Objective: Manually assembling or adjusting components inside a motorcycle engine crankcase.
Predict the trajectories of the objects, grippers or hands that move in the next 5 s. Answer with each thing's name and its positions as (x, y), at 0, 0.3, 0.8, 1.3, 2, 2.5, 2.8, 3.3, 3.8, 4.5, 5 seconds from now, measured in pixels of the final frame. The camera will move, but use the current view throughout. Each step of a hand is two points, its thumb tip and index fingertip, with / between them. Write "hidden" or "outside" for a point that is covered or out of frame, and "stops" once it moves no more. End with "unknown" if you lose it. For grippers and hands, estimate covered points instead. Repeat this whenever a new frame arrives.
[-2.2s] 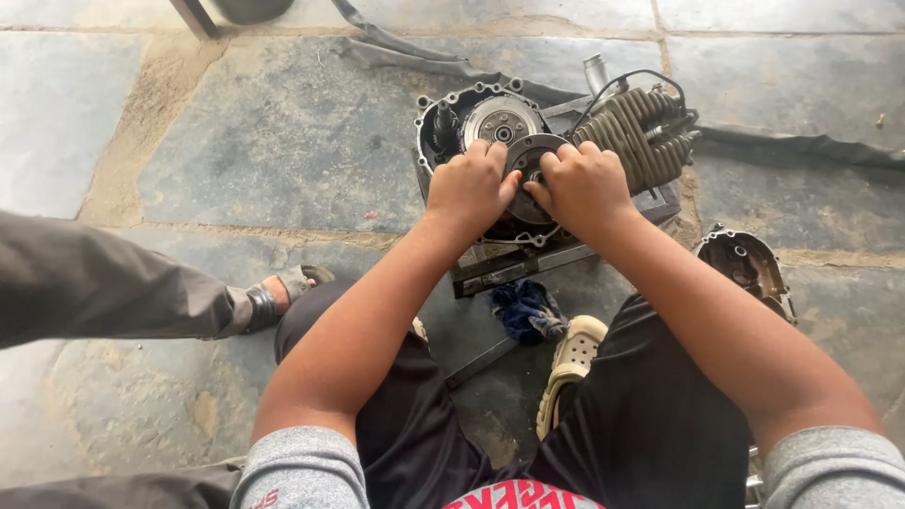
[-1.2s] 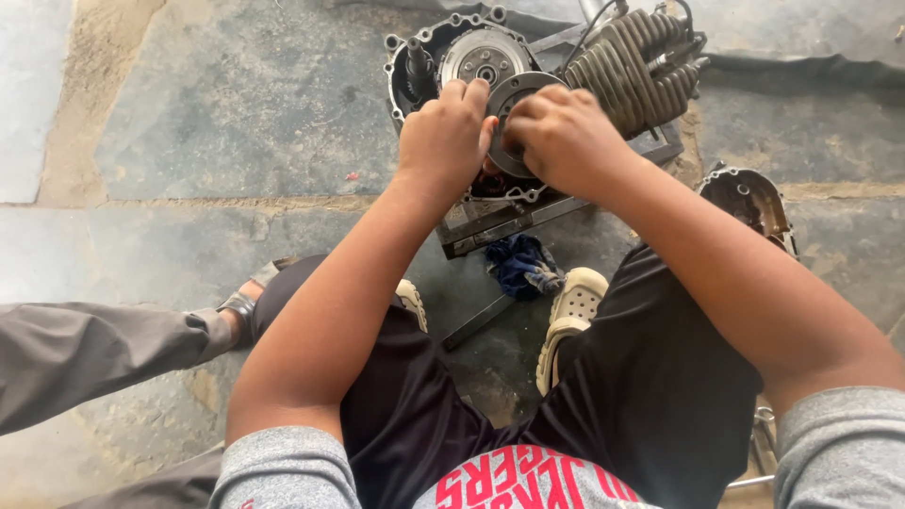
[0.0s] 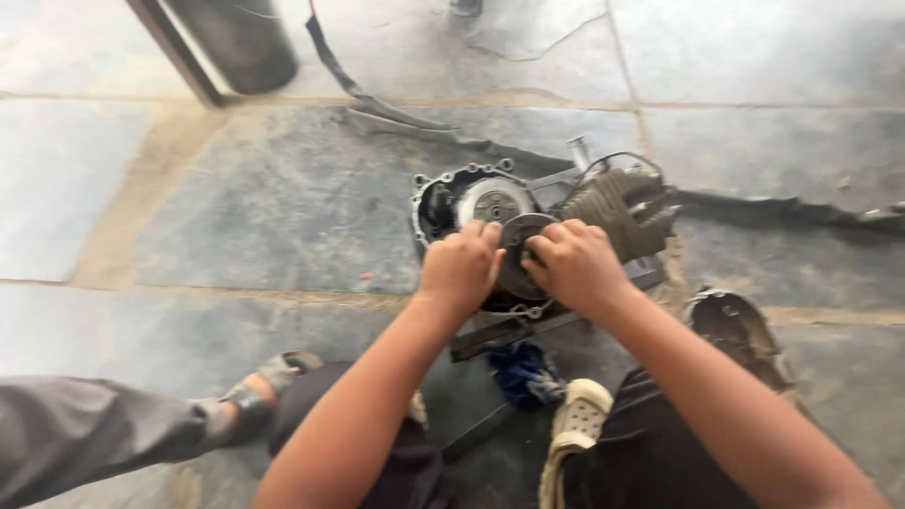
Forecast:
dark round metal rotor disc: (532, 256) (532, 258) (533, 256) (538, 236) (534, 245) (534, 249) (535, 243) (538, 249) (528, 248) (528, 244) (535, 247)
left hand: (499, 250)/(489, 227) (500, 248)/(490, 224) (490, 254)/(481, 228) (496, 245)/(487, 220) (497, 247)/(490, 218) (501, 251)/(488, 225) (503, 255)/(491, 221) (503, 259)/(494, 222) (496, 252)/(484, 229) (496, 245)/(484, 262) (531, 300)/(512, 316)

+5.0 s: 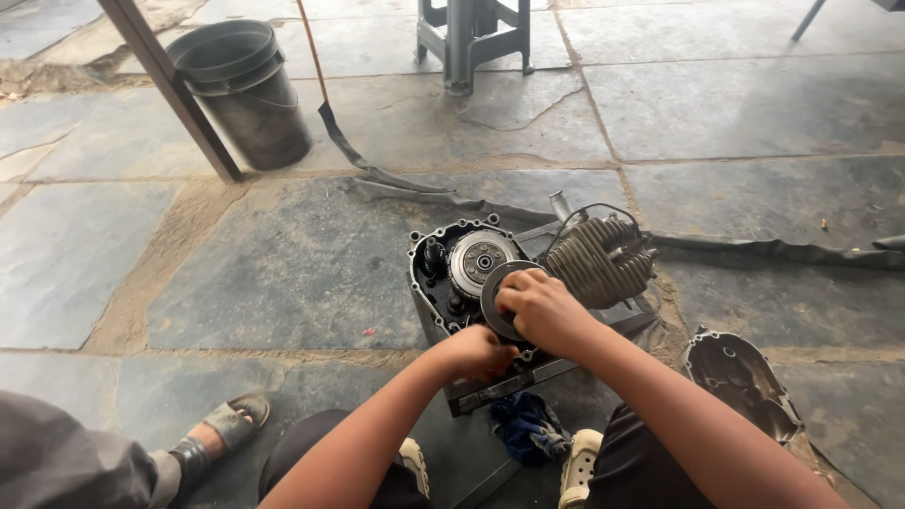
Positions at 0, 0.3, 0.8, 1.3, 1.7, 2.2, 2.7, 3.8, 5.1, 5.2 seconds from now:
left hand: (518, 351)/(502, 367) (496, 302)/(485, 326) (513, 337)/(512, 356) (485, 302)/(471, 312) (507, 394)/(510, 399) (485, 293)/(476, 305) (534, 432)/(508, 423) (522, 365)/(502, 389) (444, 265)/(442, 272) (473, 289)/(458, 305)
right hand: (516, 313)/(504, 305) (510, 307)/(519, 299) (516, 318)/(512, 322) (511, 313)/(523, 295) (522, 314)/(512, 301) (520, 313)/(507, 296) (513, 308)/(503, 298) (511, 309)/(502, 293) (519, 312)/(507, 305) (520, 311)/(510, 304)

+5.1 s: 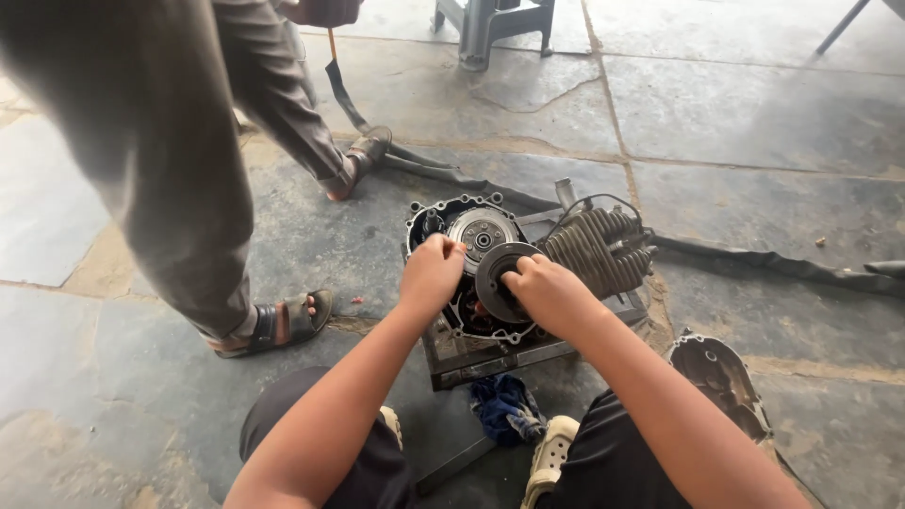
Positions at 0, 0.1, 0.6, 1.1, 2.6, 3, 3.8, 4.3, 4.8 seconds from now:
left hand: (454, 237)/(451, 245) (481, 264)/(463, 279) (511, 308)/(520, 328) (402, 209)/(401, 210) (434, 228)/(426, 216) (436, 227)/(416, 210) (472, 237)/(455, 217) (472, 252)/(453, 232) (485, 265)/(472, 238)
right hand: (523, 292)/(513, 283) (525, 290)/(515, 282) (517, 291)/(508, 281) (505, 289)/(506, 278) (505, 297)/(502, 269) (505, 292)/(534, 282) (509, 289)/(533, 277) (523, 288)/(530, 278) (496, 285)/(522, 274)

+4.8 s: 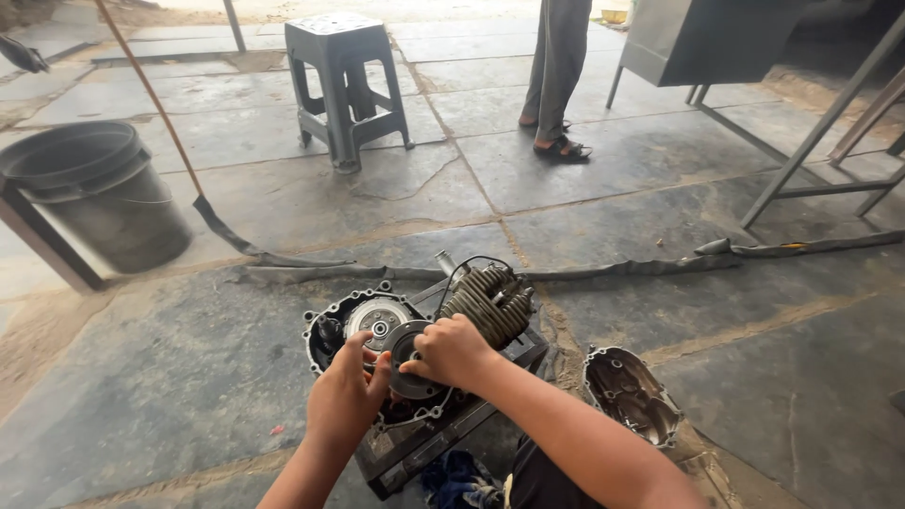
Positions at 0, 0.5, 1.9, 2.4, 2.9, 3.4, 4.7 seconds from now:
left hand: (387, 359)/(367, 337) (386, 357)/(366, 335) (379, 367)/(363, 347) (387, 378)/(374, 357) (388, 379)/(375, 359) (398, 385)/(382, 367) (415, 400)/(404, 359)
right hand: (407, 373)/(429, 353) (429, 368)/(426, 363) (420, 368)/(443, 350) (414, 388)/(423, 367) (424, 387)/(420, 362) (450, 427)/(423, 373) (421, 368)/(413, 354)

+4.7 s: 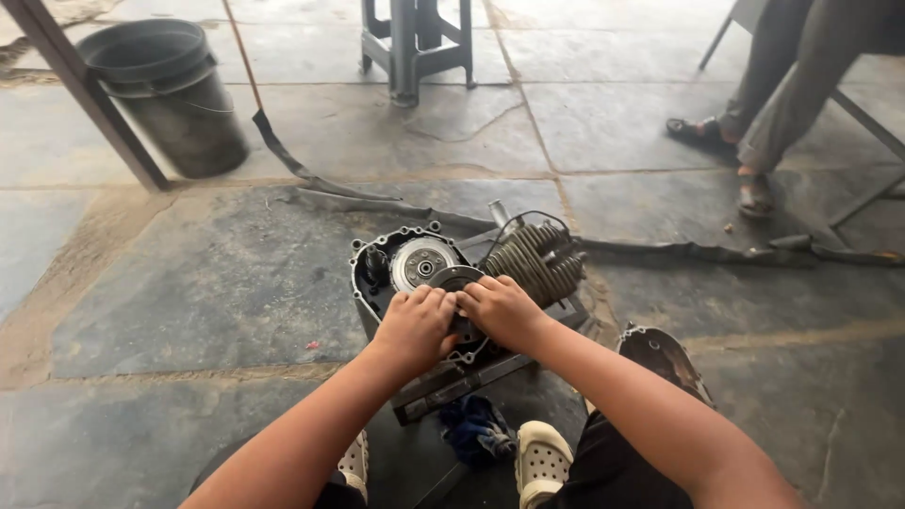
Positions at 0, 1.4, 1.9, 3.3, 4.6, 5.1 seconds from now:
left hand: (456, 345)/(450, 304) (457, 334)/(448, 292) (433, 301)/(416, 292) (455, 340)/(460, 361) (448, 325)/(428, 330) (492, 386)/(484, 373)
right hand: (466, 315)/(459, 301) (456, 312)/(466, 298) (457, 315)/(468, 303) (460, 314)/(472, 304) (463, 326)/(472, 314) (463, 323)/(475, 312)

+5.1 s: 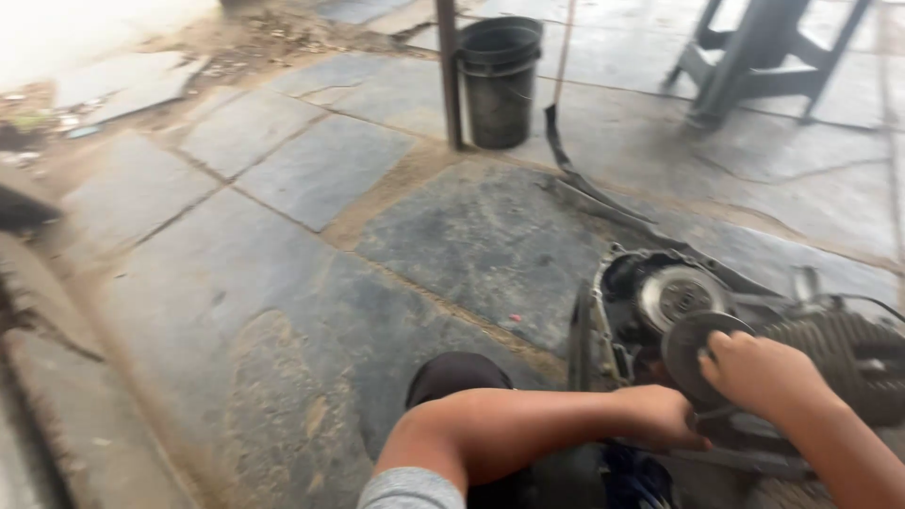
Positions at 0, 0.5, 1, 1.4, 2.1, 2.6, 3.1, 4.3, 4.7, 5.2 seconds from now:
left hand: (704, 439)/(698, 423) (683, 310)/(651, 315) (730, 458)/(686, 445) (673, 331)/(640, 325) (699, 370)/(682, 359) (679, 396)/(667, 401) (666, 334)/(637, 337) (683, 345)/(659, 353) (700, 496)/(692, 470) (672, 361)/(672, 357)
right hand: (703, 359)/(724, 356) (717, 357)/(740, 354) (714, 352)/(733, 350) (713, 353)/(733, 352) (713, 354)/(732, 357) (705, 354)/(729, 353) (714, 354)/(727, 350) (729, 365)/(710, 348) (733, 364)/(714, 353) (720, 353)/(716, 348)

